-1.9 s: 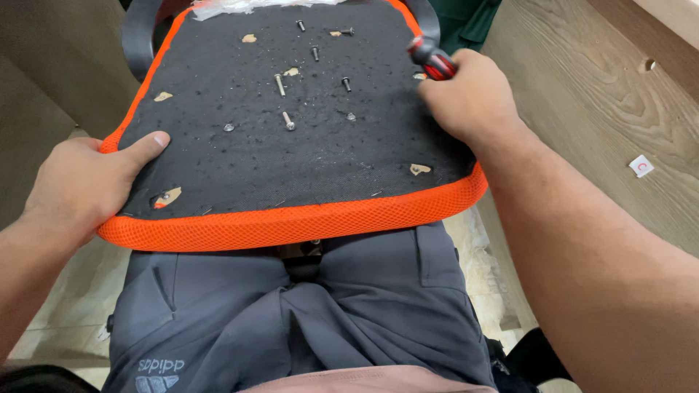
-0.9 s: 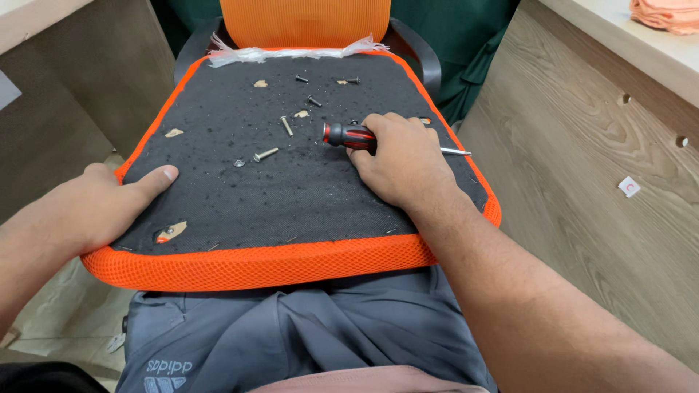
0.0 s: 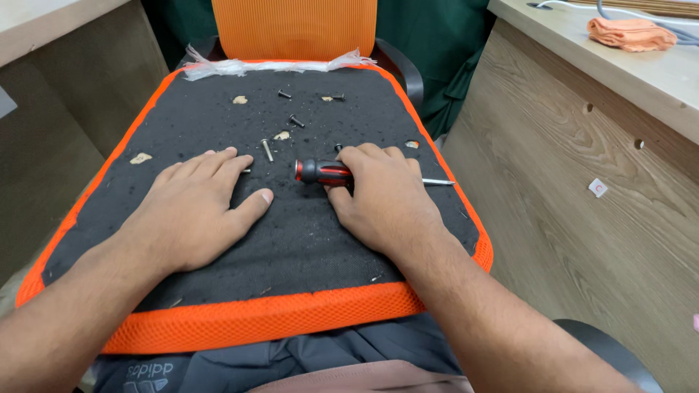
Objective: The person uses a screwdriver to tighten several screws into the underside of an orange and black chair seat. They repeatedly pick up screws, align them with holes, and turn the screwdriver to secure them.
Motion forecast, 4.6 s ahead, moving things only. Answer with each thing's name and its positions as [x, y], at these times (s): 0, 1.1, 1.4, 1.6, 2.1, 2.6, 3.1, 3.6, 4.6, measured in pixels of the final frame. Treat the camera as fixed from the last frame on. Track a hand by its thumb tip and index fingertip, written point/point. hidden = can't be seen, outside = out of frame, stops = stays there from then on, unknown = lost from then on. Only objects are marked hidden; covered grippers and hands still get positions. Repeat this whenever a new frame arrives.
red and black screwdriver: [369, 176] [361, 90] [384, 87] [378, 86] [353, 88] [350, 80] [346, 81] [350, 82] [342, 87]
left hand: [262, 199]/[239, 159] [329, 180]/[317, 160] [352, 190]/[344, 181] [349, 192]/[340, 185] [353, 190]/[335, 189] [350, 181]/[346, 186] [354, 185]/[350, 179] [351, 185]/[342, 182] [347, 185]/[333, 187]
right hand: [334, 187]/[342, 168] [332, 84]/[345, 89] [387, 68]/[376, 62] [385, 75]/[366, 68] [365, 74]/[335, 71] [360, 87]/[337, 95] [347, 96]/[338, 99] [349, 99]/[342, 97] [334, 130]/[340, 122]

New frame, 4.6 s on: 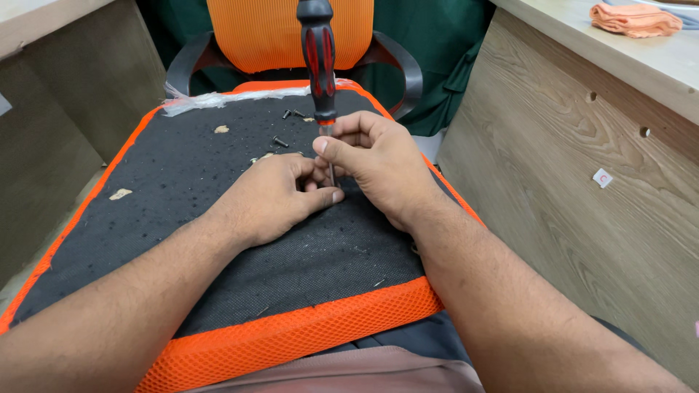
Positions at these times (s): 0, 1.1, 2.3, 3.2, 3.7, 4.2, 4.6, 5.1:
red and black screwdriver: [323, 100] [349, 101] [331, 105] [323, 105] [324, 106] [334, 104] [341, 100] [339, 97]
left hand: [338, 198]/[325, 202] [337, 197]/[322, 196] [338, 196]/[318, 192] [339, 196]/[317, 194] [339, 196]/[319, 193] [304, 194]/[298, 152] [308, 191]/[296, 161] [308, 188]/[297, 163]
right hand: [319, 143]/[325, 136] [338, 151]/[329, 151] [326, 165]/[332, 159] [325, 167]/[318, 159] [326, 169]/[323, 163] [327, 164]/[326, 153] [330, 157]/[323, 153] [333, 153]/[322, 149]

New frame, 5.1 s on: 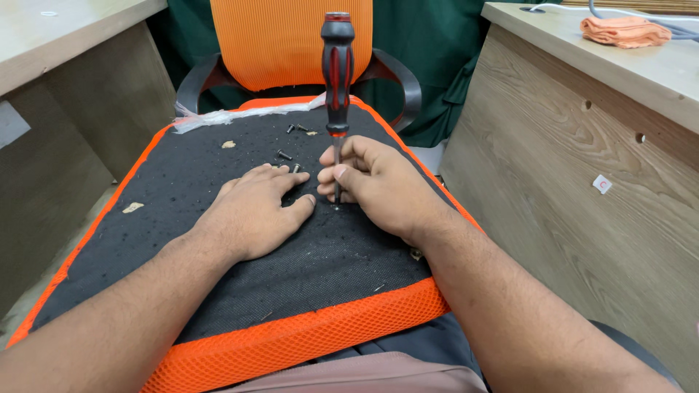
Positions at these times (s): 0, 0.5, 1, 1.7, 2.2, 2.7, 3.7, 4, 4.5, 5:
red and black screwdriver: [337, 114] [346, 116] [344, 118] [343, 120] [331, 125] [327, 122] [338, 120] [338, 119] [334, 120] [324, 125]

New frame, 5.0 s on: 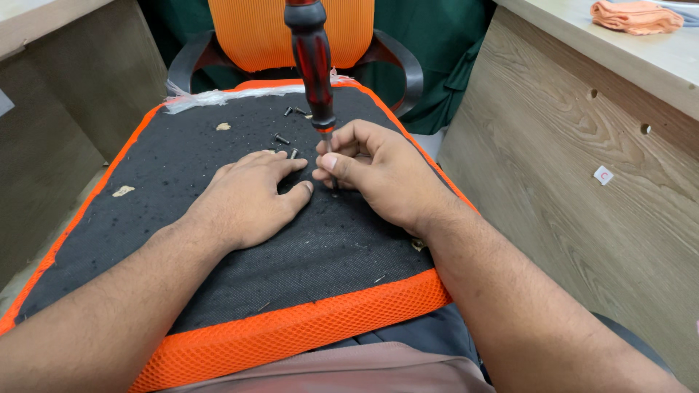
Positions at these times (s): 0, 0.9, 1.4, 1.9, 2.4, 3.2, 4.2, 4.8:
red and black screwdriver: [321, 107] [338, 99] [330, 104] [313, 112] [326, 106] [367, 83] [364, 77] [370, 83]
left hand: [307, 188]/[294, 163] [307, 187]/[295, 164] [307, 187]/[296, 164] [307, 186]/[295, 163] [307, 187]/[295, 164] [344, 204]/[341, 191] [330, 196]/[322, 188] [335, 196]/[321, 186]
right hand: [323, 156]/[321, 149] [332, 150]/[320, 144] [323, 164]/[319, 151] [323, 169]/[325, 159] [329, 159]/[320, 152] [352, 130]/[344, 127] stops

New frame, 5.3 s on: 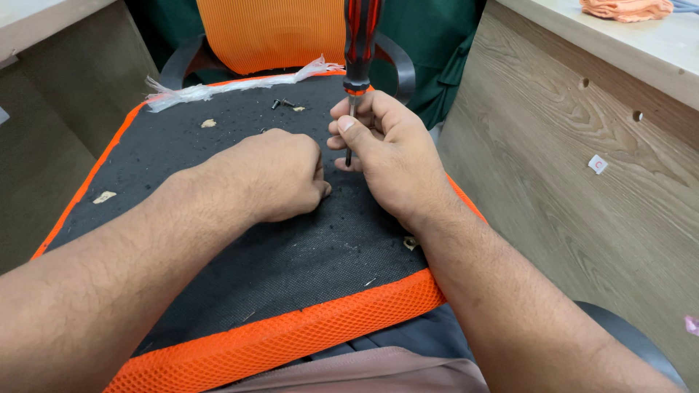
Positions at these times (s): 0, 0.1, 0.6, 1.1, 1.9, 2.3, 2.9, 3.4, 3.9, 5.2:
red and black screwdriver: [357, 70] [356, 69] [356, 70] [355, 71] [356, 70] [337, 80] [217, 79] [200, 92] [195, 99] [113, 122]
dark metal screw: hidden [327, 193] [327, 191] [323, 189] [316, 186] [290, 178] stops
left hand: [318, 193]/[305, 195] [317, 192]/[309, 189] [316, 189]/[317, 183] [325, 193]/[300, 192] [319, 170]/[301, 184] [255, 225]/[256, 205] [213, 235]/[236, 201] [198, 219]/[195, 212] [184, 218]/[173, 219] [191, 213]/[174, 221]
right hand: [344, 119]/[336, 115] [344, 120]/[336, 116] [345, 119]/[337, 115] [344, 120]/[336, 116] [344, 119]/[336, 117] [335, 129]/[327, 129] [235, 124]/[230, 139] [219, 134]/[210, 138] [175, 154]/[175, 156] [149, 179]/[147, 170]

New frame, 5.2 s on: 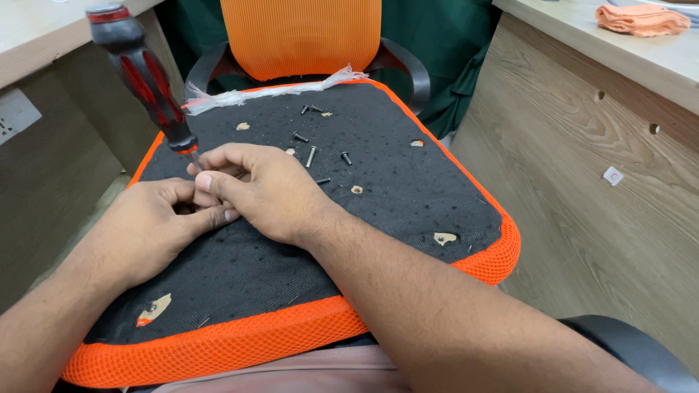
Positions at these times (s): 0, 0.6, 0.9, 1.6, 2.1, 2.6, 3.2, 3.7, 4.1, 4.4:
red and black screwdriver: [175, 129] [178, 126] [182, 122] [206, 118] [206, 121] [199, 125] [190, 122] [225, 109] [260, 98] [264, 97]
metal screw: hidden hidden hidden hidden [227, 215] [227, 215] [226, 215] [233, 211] [241, 199] [244, 207]
left hand: [234, 212]/[216, 220] [230, 209]/[216, 214] [232, 210]/[221, 215] [229, 222]/[216, 223] [190, 212]/[219, 176] [196, 212]/[220, 180] [199, 213]/[222, 186] [230, 220]/[231, 191] [240, 206]/[228, 197] [242, 216]/[234, 205]
right hand: [204, 179]/[199, 172] [203, 192]/[196, 178] [212, 182]/[202, 170] [209, 186]/[206, 165] [209, 187]/[211, 170] [211, 189]/[216, 170] [206, 182]/[193, 171] [224, 162]/[211, 153] [245, 151]/[233, 142] [246, 151]/[236, 144]

